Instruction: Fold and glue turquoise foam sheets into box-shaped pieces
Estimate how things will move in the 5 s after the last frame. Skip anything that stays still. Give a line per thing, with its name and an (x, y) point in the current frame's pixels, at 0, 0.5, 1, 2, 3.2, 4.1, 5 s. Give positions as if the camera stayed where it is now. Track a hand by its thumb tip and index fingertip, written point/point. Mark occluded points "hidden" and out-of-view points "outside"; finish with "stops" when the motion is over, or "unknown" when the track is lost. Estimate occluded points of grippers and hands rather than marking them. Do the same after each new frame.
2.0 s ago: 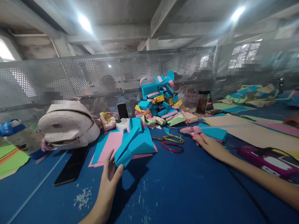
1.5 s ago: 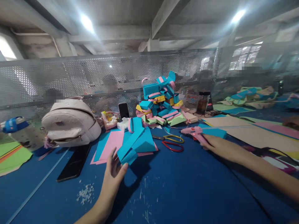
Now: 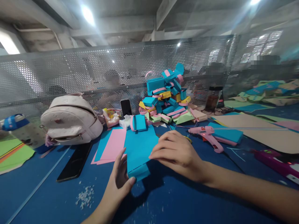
turquoise foam box piece: (140, 161) (139, 162) (138, 166) (140, 171) (140, 166) (139, 169) (140, 169)
right hand: (156, 156)/(151, 158) (155, 160)/(150, 161) (155, 167)/(150, 167) (158, 174)/(152, 175) (146, 188)/(142, 178) (145, 189)/(144, 184) (152, 183)/(145, 186)

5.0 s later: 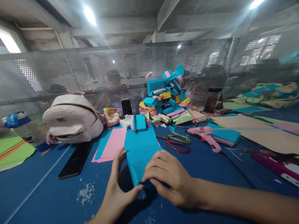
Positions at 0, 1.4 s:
right hand: (152, 179)/(145, 181) (154, 169)/(150, 177)

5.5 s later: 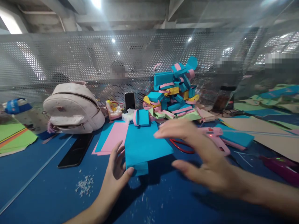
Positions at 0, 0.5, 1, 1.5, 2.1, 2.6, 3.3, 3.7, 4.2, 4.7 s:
turquoise foam box piece: (143, 153) (145, 159) (146, 161) (145, 162) (145, 162) (145, 162) (145, 162) (145, 162) (146, 161) (146, 160)
left hand: (131, 163)/(122, 142) (136, 166)/(129, 143) (139, 173)/(126, 143) (143, 177)/(126, 145) (147, 178)/(127, 146) (149, 177)/(129, 146) (145, 178)/(129, 146) (144, 178)/(129, 147) (144, 176)/(129, 146) (142, 176)/(128, 145)

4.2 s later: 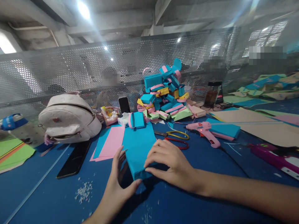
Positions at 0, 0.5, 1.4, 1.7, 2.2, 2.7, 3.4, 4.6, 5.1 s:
turquoise foam box piece: (139, 161) (138, 160) (137, 155) (136, 153) (136, 153) (136, 153) (134, 153) (129, 169) (133, 166)
left hand: (138, 176)/(123, 149) (136, 176)/(122, 148) (132, 169)/(121, 147) (131, 167)/(120, 148) (131, 166)/(120, 147) (131, 166)/(120, 147) (133, 167)/(121, 148) (127, 161)/(125, 152) (131, 169)/(122, 151)
right hand: (146, 169)/(146, 168) (147, 167)/(148, 165) (150, 158)/(150, 158) (150, 155)/(152, 156) (150, 159)/(149, 161) (153, 156)/(158, 162) (138, 164)/(139, 164) (84, 173)/(82, 174) (79, 179)/(84, 176)

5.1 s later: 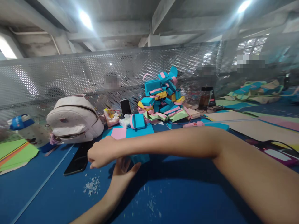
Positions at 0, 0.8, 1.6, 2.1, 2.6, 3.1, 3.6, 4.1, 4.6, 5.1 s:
turquoise foam box piece: (139, 157) (139, 154) (152, 166) (152, 166) (152, 166) (142, 160) (141, 157) stops
left hand: (137, 160)/(127, 147) (139, 161)/(128, 144) (160, 161)/(157, 153) (161, 156)/(158, 153) (153, 155)/(155, 157) (134, 170)/(133, 175) (134, 165)/(135, 159) (135, 157)/(135, 161) (132, 156)/(129, 160) (102, 154)/(93, 166)
right hand: (93, 168)/(96, 166) (121, 120)/(130, 126) unknown

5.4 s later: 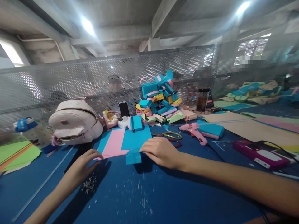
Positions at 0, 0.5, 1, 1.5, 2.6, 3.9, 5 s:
turquoise foam box piece: (134, 156) (134, 157) (134, 157) (131, 155) (140, 161) stops
left hand: (101, 160)/(104, 160) (134, 151)/(137, 153) (132, 151)/(127, 157) (122, 157)/(123, 146) (135, 147)/(139, 147) (122, 142)/(123, 146) (101, 165)/(102, 169)
right hand: (144, 152)/(141, 154) (141, 152)/(138, 152) (143, 151)/(139, 152) (140, 151)/(138, 152) (137, 144)/(138, 147) (140, 145)/(140, 148) (141, 145)/(140, 147)

